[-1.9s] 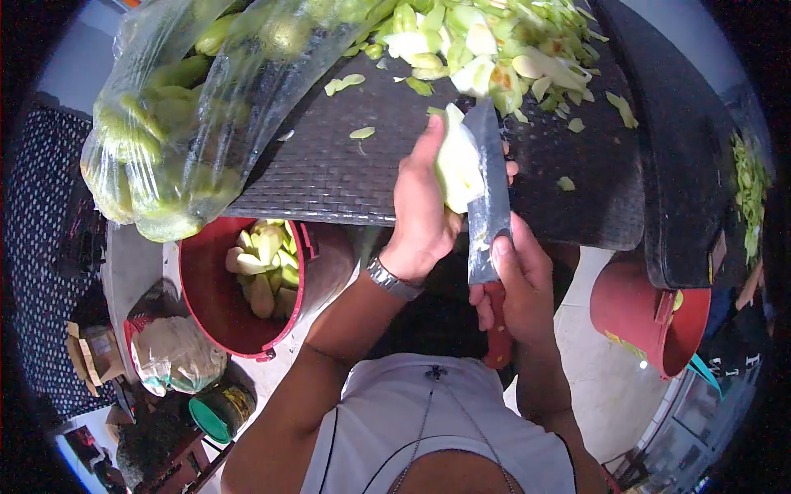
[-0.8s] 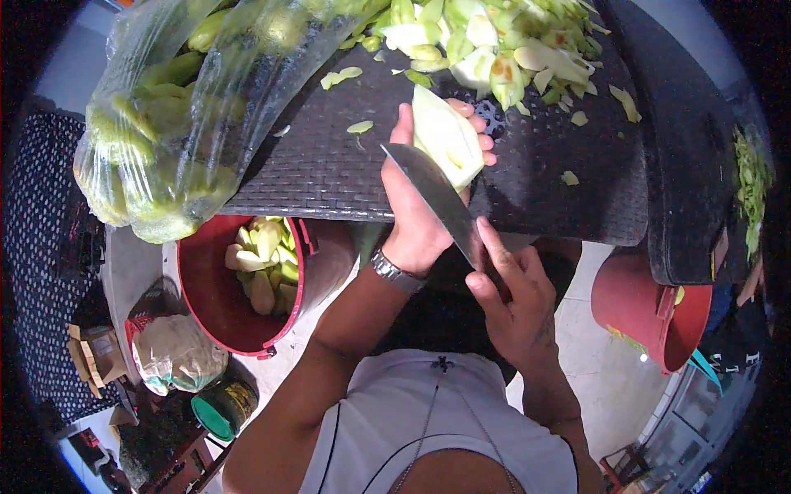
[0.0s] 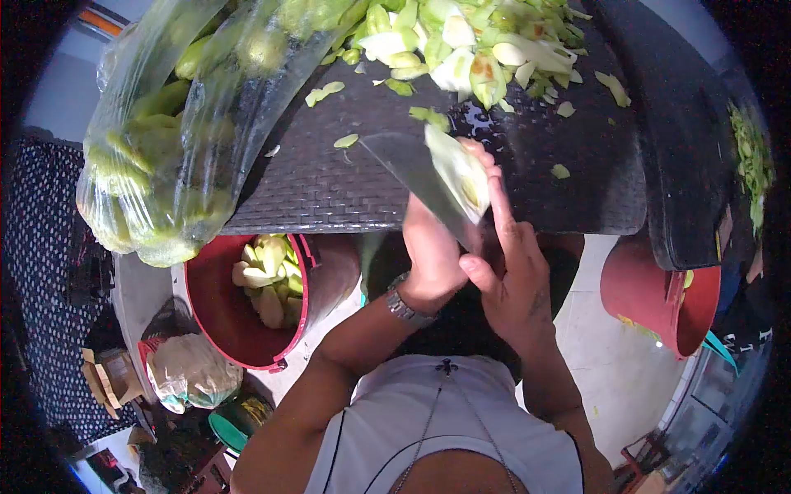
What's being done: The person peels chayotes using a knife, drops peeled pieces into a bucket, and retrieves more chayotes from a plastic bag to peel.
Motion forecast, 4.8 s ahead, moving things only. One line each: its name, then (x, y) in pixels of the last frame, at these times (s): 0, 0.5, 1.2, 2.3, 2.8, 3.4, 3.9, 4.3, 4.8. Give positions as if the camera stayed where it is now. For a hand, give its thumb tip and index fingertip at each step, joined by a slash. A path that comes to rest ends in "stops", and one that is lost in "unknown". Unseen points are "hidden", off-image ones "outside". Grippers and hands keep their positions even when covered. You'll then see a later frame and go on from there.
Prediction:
large knife with red-brown handle: (442, 204) (446, 160) (493, 100) (580, 111) (619, 170) (625, 182) (597, 105) (478, 105) (511, 44)
pale peeled chayote piece: (460, 173) (446, 162) (417, 165) hidden hidden hidden hidden hidden hidden
whole green chayote: hidden hidden hidden hidden hidden hidden (407, 31) (473, 110) (364, 109)
left hand: (427, 163)/(465, 145) (404, 132)/(449, 123) (392, 115)/(452, 129) (231, 26)/(229, 25) (244, 27)/(235, 19) (235, 19)/(224, 8) (443, 85)/(416, 33) (477, 163)/(476, 109) (404, 141)/(378, 100)
right hand: (464, 253)/(497, 183) (480, 210)/(475, 172) (524, 112)/(518, 156) (586, 142)/(582, 124) (609, 196)/(606, 196) (610, 219)/(602, 196) (603, 166)/(602, 148) (510, 173)/(547, 139) (538, 77)/(542, 89)

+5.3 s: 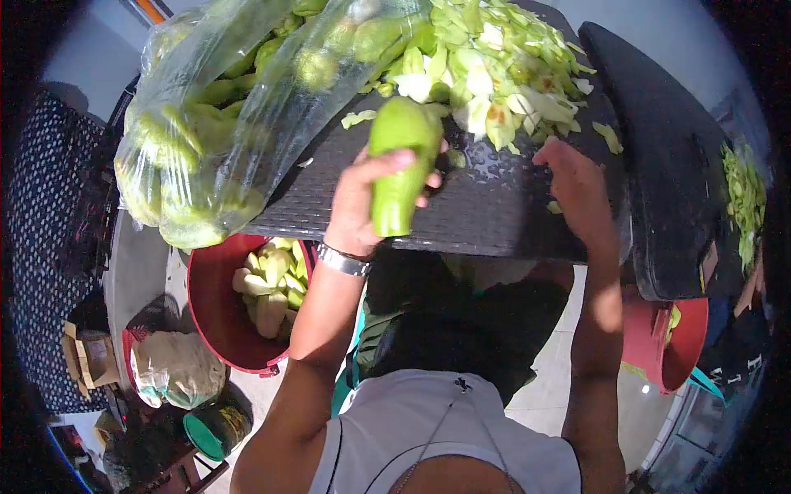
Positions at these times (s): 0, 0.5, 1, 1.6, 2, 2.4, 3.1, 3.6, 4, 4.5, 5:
large knife with red-brown handle: (531, 126) (520, 133) (464, 186) (484, 124) (457, 175) (502, 145) (527, 172) (475, 113) (451, 160) (514, 84) (441, 186)
whole green chayote: (400, 163) (439, 151) (469, 164) (454, 171) (451, 172) (424, 161) (417, 163) (443, 172) (443, 180) (420, 158) (436, 152)
left hand: (410, 154)/(423, 126) (459, 191)/(440, 115) (488, 206)/(456, 137) (470, 213)/(458, 144) (454, 221)/(454, 196) (436, 211)/(426, 147) (430, 164)/(427, 154) (466, 177)/(466, 161) (465, 193)/(461, 184) (444, 170)/(442, 134) (457, 208)/(440, 133)
right hand: (542, 146)/(542, 157) (533, 177)/(543, 169) (476, 222)/(515, 197) (504, 155)/(519, 149) (481, 200)/(506, 165) (524, 174)/(526, 151) (542, 190)/(564, 190) (500, 146)/(502, 162) (471, 193)/(500, 170) (529, 93)/(531, 133) (477, 211)/(507, 173)

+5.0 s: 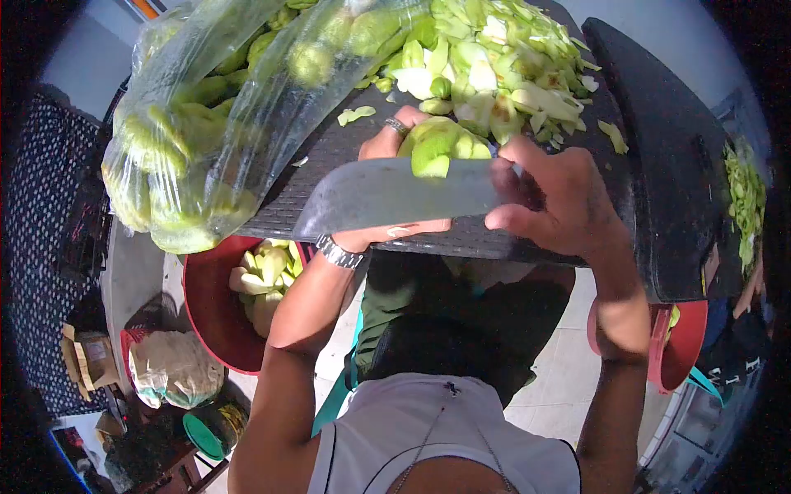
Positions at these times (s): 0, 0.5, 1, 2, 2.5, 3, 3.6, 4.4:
large knife with red-brown handle: (445, 191) (517, 108) (530, 99) (471, 175) (478, 141) (507, 105) (481, 150) (451, 182)
whole green chayote: (439, 154) (424, 167) (442, 143) (462, 170) (452, 172) (440, 168) (452, 176) (456, 159)
left hand: (461, 214)/(443, 134) (456, 175)/(455, 151) (460, 178)/(458, 128) (475, 227)/(473, 182) (463, 224)/(446, 145) (464, 207)/(446, 156) (466, 206)/(474, 180) (456, 177)/(483, 173)
right hand: (484, 221)/(514, 177) (546, 140)/(549, 143) (543, 147)/(557, 145) (491, 205)/(516, 175) (502, 172)/(528, 158) (521, 144)/(531, 148) (498, 181)/(526, 160) (475, 218)/(504, 187)

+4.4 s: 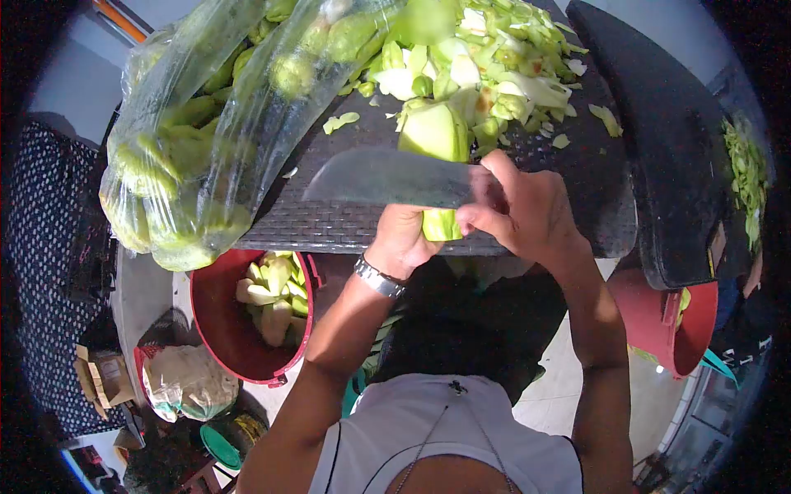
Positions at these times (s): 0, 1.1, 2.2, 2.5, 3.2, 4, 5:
large knife with red-brown handle: (433, 183) (496, 104) (435, 174) (427, 192) (445, 188) (445, 187) (514, 94)
whole green chayote: (436, 158) (440, 175) (406, 143) (423, 156) (454, 173) (450, 191) (444, 191)
left hand: (436, 177)/(466, 170) (444, 224)/(475, 190) (390, 142)/(409, 131) (394, 121)/(434, 126) (397, 127)/(457, 139) (404, 136)/(465, 153) (415, 128)/(467, 152)
right hand: (459, 217)/(489, 183) (514, 141)/(533, 124) (465, 209)/(489, 185) (440, 227)/(479, 194) (466, 217)/(498, 183) (481, 205)/(510, 177) (533, 144)/(544, 125)

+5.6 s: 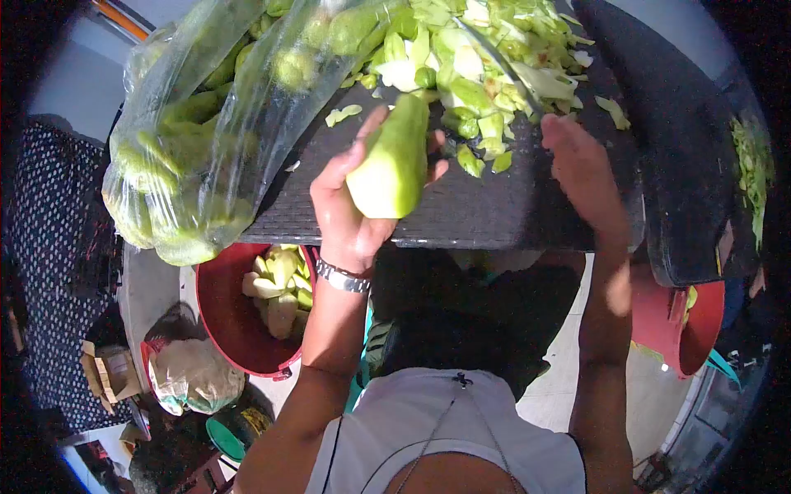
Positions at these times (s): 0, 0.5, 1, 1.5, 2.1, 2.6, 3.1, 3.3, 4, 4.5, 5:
large knife with red-brown handle: (519, 86) (441, 234) (442, 232) (467, 160) (458, 194) (438, 222) (460, 187) (445, 231) (453, 199) (509, 120) (536, 109)
whole green chayote: (394, 158) (441, 157) (450, 163) (446, 176) (458, 164) (451, 159) (454, 154) (462, 156) (454, 154) (457, 170) (455, 174)
left hand: (350, 134)/(393, 104) (409, 125)/(456, 134) (417, 136)/(464, 133) (406, 144)/(448, 139) (420, 139)/(461, 141) (420, 120)/(460, 128) (424, 129)/(465, 132) (427, 122)/(471, 129) (418, 122)/(465, 133) (428, 133)/(473, 143) (424, 138)/(471, 146)
right hand: (543, 123)/(548, 140) (455, 273)/(492, 221) (461, 265)/(498, 219) (484, 214)/(515, 185) (490, 212)/(520, 183) (462, 253)/(494, 214) (489, 228)/(523, 191) (466, 266)/(506, 217) (483, 228)/(513, 196) (522, 163)/(548, 156) (549, 158)/(566, 141)

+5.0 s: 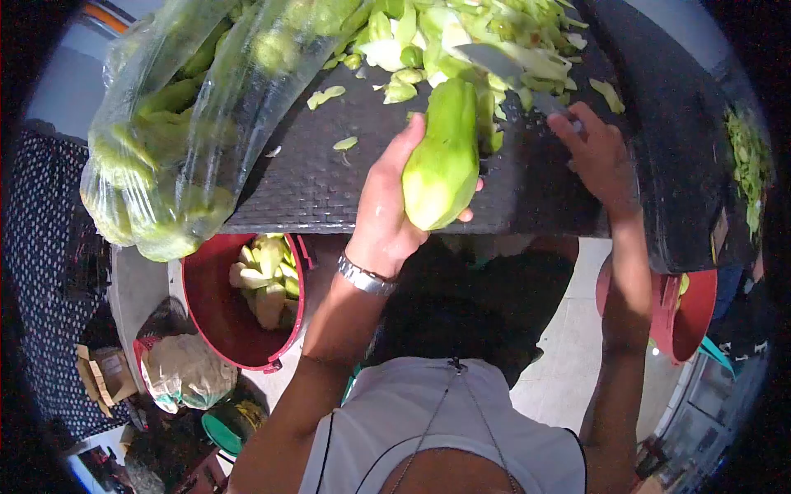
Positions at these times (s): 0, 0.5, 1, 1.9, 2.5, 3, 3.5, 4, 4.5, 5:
large knife with red-brown handle: (529, 89) (442, 195) (460, 129) (442, 137) (434, 198) (442, 216) (444, 224) (473, 113) (515, 54) (437, 153)
whole green chayote: (444, 156) (454, 138) (455, 164) (439, 139) (444, 129) (440, 132) (441, 143) (429, 150) (422, 130) (430, 145)
left hand: (410, 117)/(460, 126) (422, 106)/(475, 114) (414, 128)/(474, 134) (424, 190)/(443, 123) (436, 191)/(427, 93) (450, 184)/(429, 89) (391, 119)/(436, 99) (381, 122)/(443, 126) (379, 100)/(432, 100) (374, 121)/(436, 112)
right hand: (542, 140)/(560, 123) (473, 217)/(507, 179) (494, 162)/(524, 141) (479, 171)/(516, 142) (471, 227)/(504, 173) (476, 246)/(507, 176) (475, 247)/(511, 184) (500, 149)/(528, 125) (535, 106)/(541, 79) (473, 190)/(504, 155)

